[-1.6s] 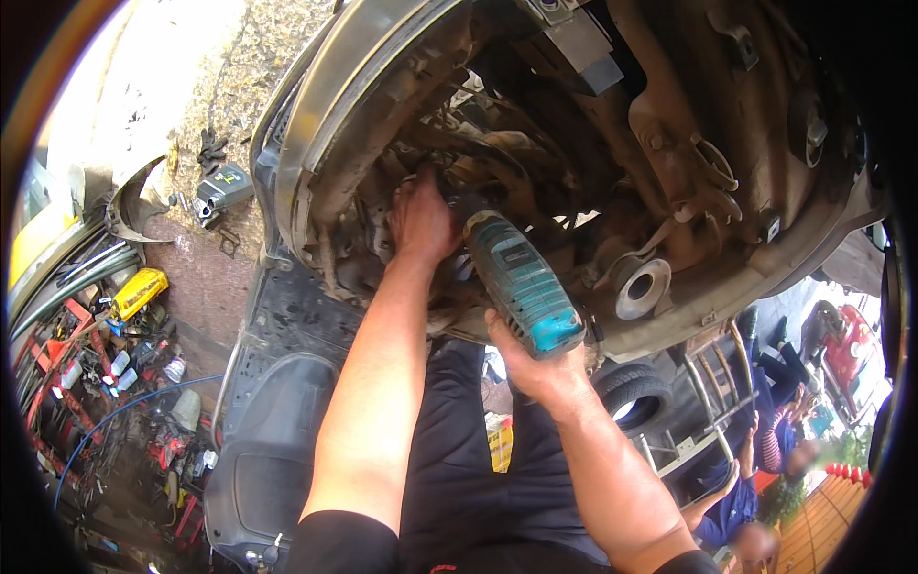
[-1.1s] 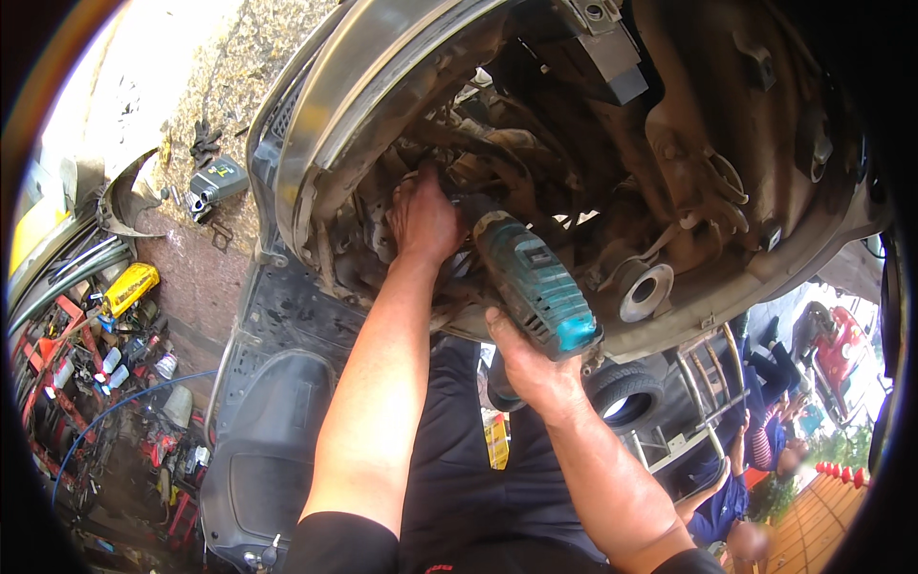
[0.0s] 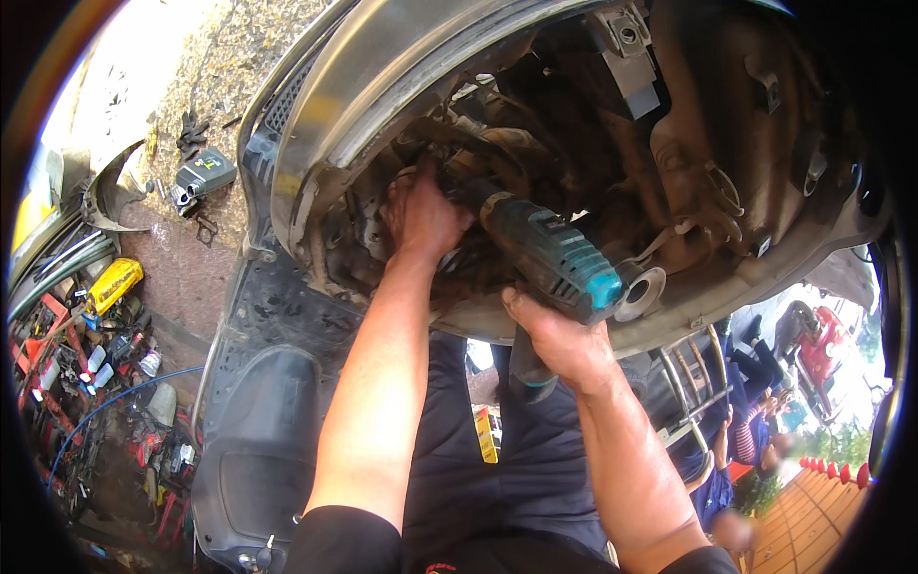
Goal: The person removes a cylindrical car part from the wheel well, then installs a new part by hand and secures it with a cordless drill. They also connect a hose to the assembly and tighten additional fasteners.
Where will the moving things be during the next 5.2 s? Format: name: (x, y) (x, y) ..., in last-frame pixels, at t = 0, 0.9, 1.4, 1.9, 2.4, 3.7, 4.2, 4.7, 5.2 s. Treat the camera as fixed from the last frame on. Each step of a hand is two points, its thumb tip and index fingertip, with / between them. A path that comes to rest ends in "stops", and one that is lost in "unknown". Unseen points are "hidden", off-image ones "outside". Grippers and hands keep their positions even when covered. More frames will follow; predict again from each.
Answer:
teal and black cordless drill: (552, 261) (769, 275) (772, 140) (782, 133) (764, 159) hidden hidden hidden hidden
metal carburetor with round cap: hidden (449, 211) (465, 197) (475, 190) (462, 197) (488, 171) (490, 174) stops
left hand: (460, 211)/(431, 157) (450, 249)/(411, 229) (482, 239)/(494, 232) (448, 239)/(453, 224) (446, 248)/(456, 221) (477, 199)/(471, 174) (478, 203)/(478, 178) (496, 197)/(496, 172) (488, 204)/(490, 175)
right hand: (505, 294)/(512, 264) (719, 359)/(725, 266) (772, 210)/(779, 190) (758, 210)/(775, 185) (657, 331)/(669, 315) (411, 198)/(415, 177) (416, 198)/(430, 176) (411, 204)/(418, 183) (411, 203)/(420, 185)

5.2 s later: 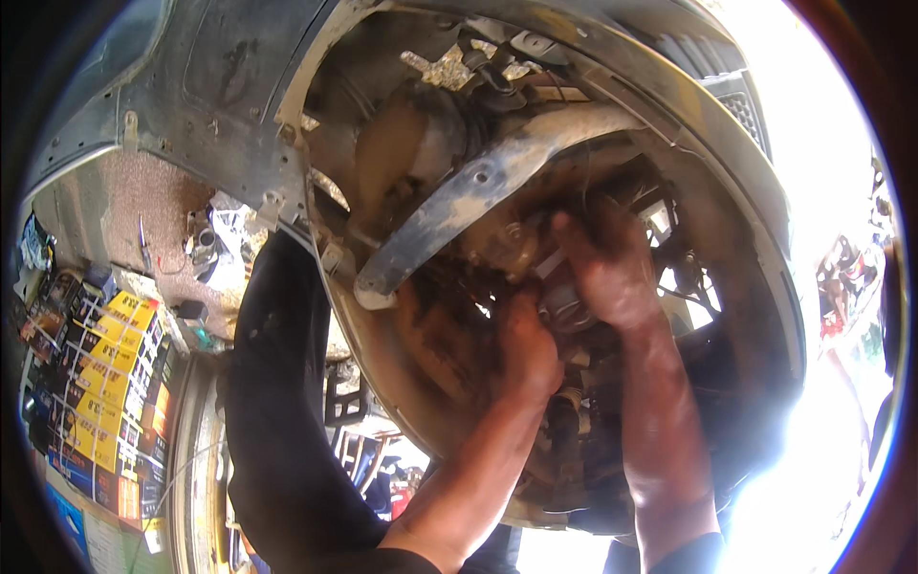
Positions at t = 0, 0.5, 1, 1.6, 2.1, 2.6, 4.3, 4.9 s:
metal carburetor with round cap: (564, 294) (560, 292) (555, 304) (564, 305) (554, 315) (557, 312) (542, 313) (550, 329)
left hand: (519, 284)/(542, 270) (518, 282)/(545, 266) (533, 285)/(537, 273) (524, 288)/(545, 281) (541, 290)/(552, 284) (514, 287)/(545, 272) (551, 307)/(532, 278) (545, 313)/(541, 296)
right hand: (557, 220)/(571, 225) (554, 220)/(566, 217) (561, 240)/(579, 240) (568, 222)/(578, 229) (561, 247)/(575, 247) (553, 231)/(561, 226) (547, 255)/(556, 236) (558, 255)/(561, 247)

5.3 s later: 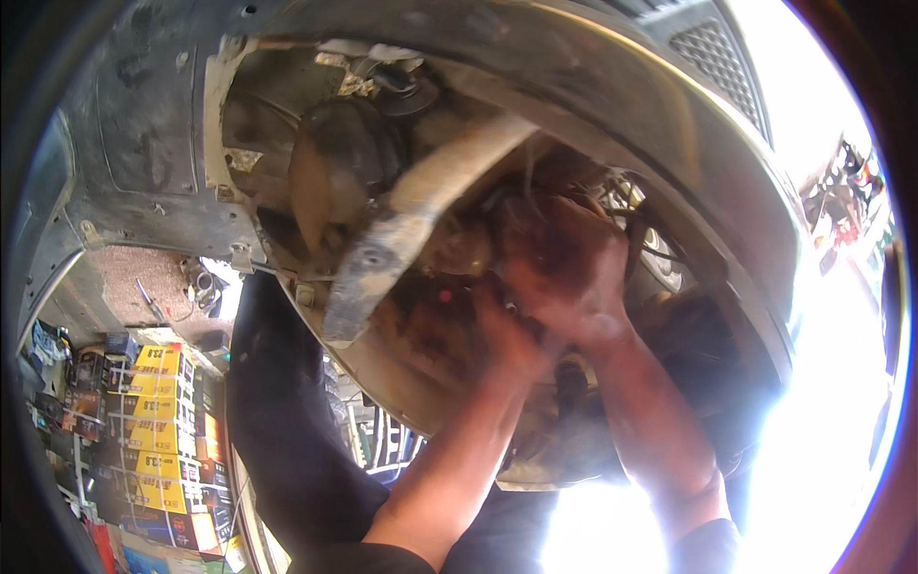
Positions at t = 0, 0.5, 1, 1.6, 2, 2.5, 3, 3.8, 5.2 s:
orange-handled screwdriver: hidden hidden hidden hidden hidden (336, 354) (286, 302) (455, 520) hidden
metal carburetor with round cap: (526, 295) (510, 276) (539, 273) (539, 273) (535, 238) hidden hidden (525, 227) (520, 272)
left hand: (543, 285)/(515, 258) (468, 258)/(516, 244) (410, 294)/(418, 273) (548, 243)/(522, 188) (562, 211)/(570, 142) (538, 13)/outside (699, 98)/(707, 57) (509, 231)/(543, 165) (497, 289)/(537, 238)
right hand: (522, 235)/(528, 227) (538, 202)/(528, 207) (569, 365)/(569, 331) (354, 499)/(347, 480) (360, 445)/(354, 433) (308, 399)/(301, 392) (269, 288)/(270, 278) (438, 536)/(438, 508) (650, 396)/(635, 352)

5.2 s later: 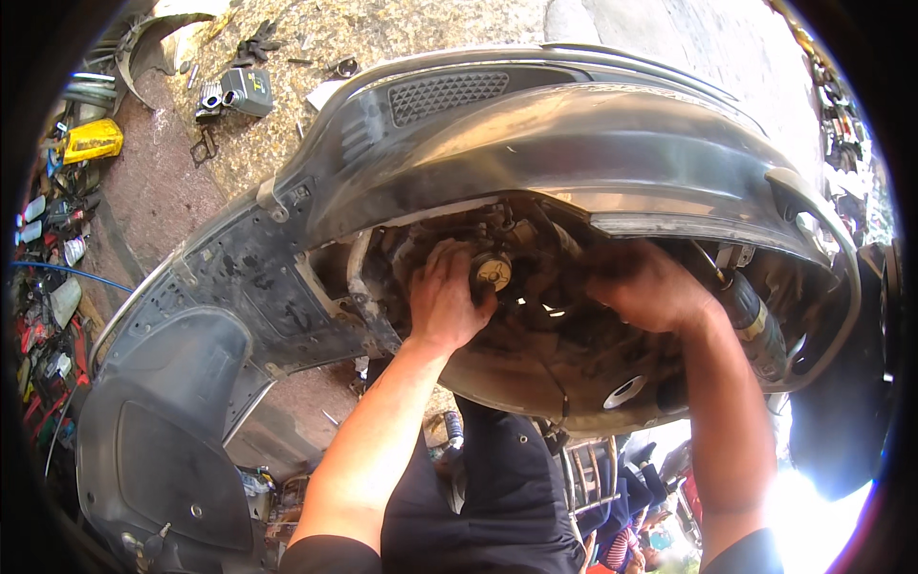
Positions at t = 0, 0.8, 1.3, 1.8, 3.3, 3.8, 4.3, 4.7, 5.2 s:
orange-handled screwdriver: hidden hidden hidden hidden (489, 294) (550, 395) (513, 355) (514, 366) (510, 372)
metal carburetor with round cap: (491, 273) (497, 274) (494, 274) (485, 271) (485, 271) (485, 271) (485, 271) (463, 254) (444, 240)
left hand: (484, 291)/(473, 249) (492, 289)/(477, 248) (495, 291)/(473, 246) (363, 250)/(335, 235) (371, 242)/(327, 219) (345, 236)/(310, 218) (363, 241)/(342, 211) (470, 221)/(464, 192) (463, 207)/(453, 177)
right hand: (595, 288)/(573, 266) (556, 272)/(560, 282) (495, 268)/(502, 285) (485, 291)/(479, 294) (493, 278)/(488, 301) (546, 441)/(545, 398) (495, 387)/(483, 355) (491, 382)/(474, 359) (491, 377)/(474, 351)

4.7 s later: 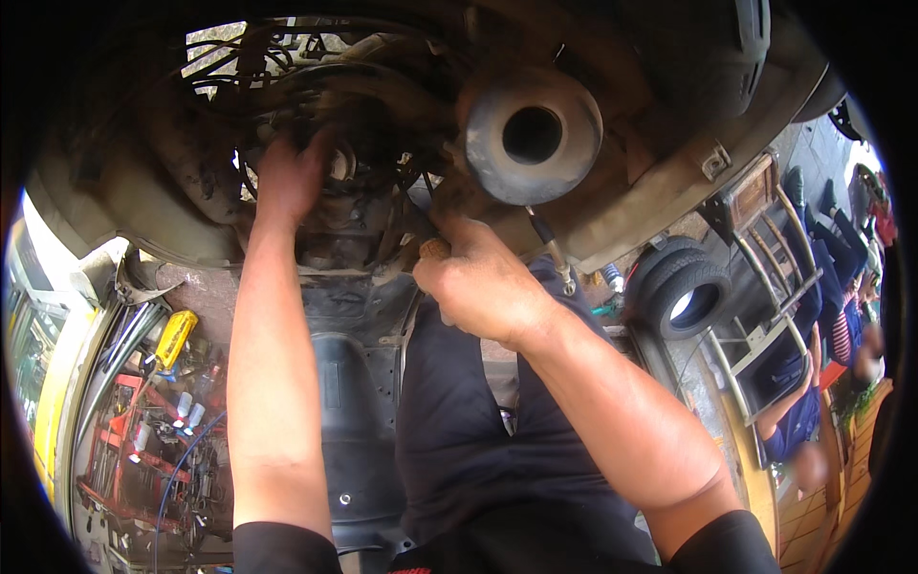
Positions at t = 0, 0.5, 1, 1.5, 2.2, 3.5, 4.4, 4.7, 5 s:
orange-handled screwdriver: (423, 230) (419, 240) (414, 263) (325, 360) (296, 327) (320, 323) stops
metal carburetor with round cap: (336, 161) (333, 160) (329, 162) (331, 162) (363, 137) (350, 147) (369, 147) (347, 154) (339, 160)
left hand: (320, 131)/(303, 116) (317, 123)/(297, 113) (322, 124)/(290, 112) (280, 330)/(288, 316) (299, 327)/(301, 324) (342, 154)/(350, 120) (387, 177)/(414, 159) (360, 164)/(358, 168) (362, 186)/(364, 189)
right hand: (424, 265)/(422, 241) (416, 260)/(413, 234) (418, 309)/(425, 251) (363, 340)/(361, 301) (342, 131)/(389, 78) (336, 130)/(356, 90) (385, 184)/(384, 137) (411, 141)/(410, 89) (398, 204)/(408, 180)

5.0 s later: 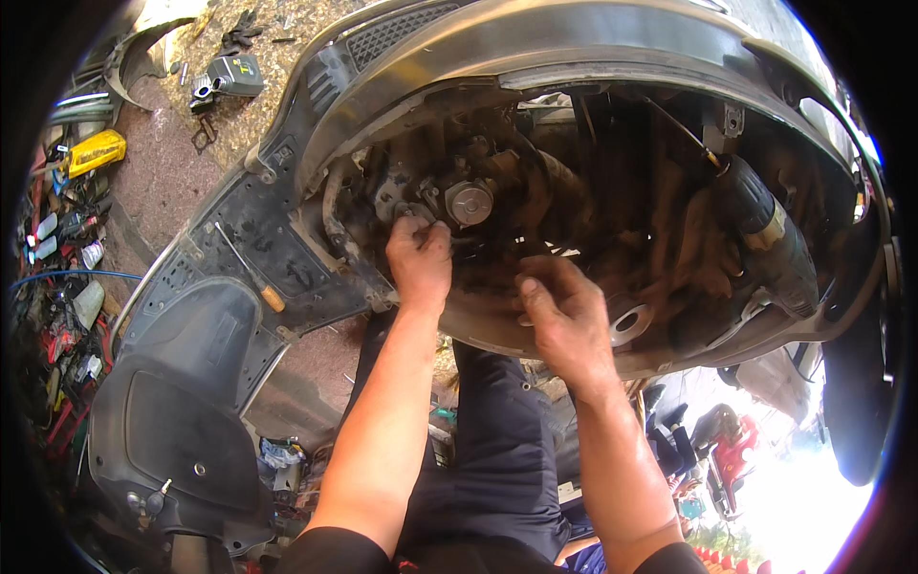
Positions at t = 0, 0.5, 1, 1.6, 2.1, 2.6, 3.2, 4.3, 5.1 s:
black rubber hose: (459, 241) (474, 242) (469, 241) (465, 236) (467, 233) (464, 233) (464, 232) (470, 268) (475, 264)
left hand: (444, 223)/(438, 223) (476, 263)/(477, 259) (457, 232)/(452, 225) (455, 231)/(452, 228) (452, 230)/(451, 231) (454, 229)/(454, 228) (453, 229)/(452, 224) (454, 249)/(463, 249) (469, 246)/(472, 245)
right hand: (525, 283)/(523, 269) (472, 248)/(476, 248) (476, 237)/(477, 238) (466, 239)/(469, 240) (469, 238)/(470, 233) (468, 233)/(464, 230) (470, 232)/(469, 229) (469, 280)/(467, 276) (483, 262)/(478, 261)

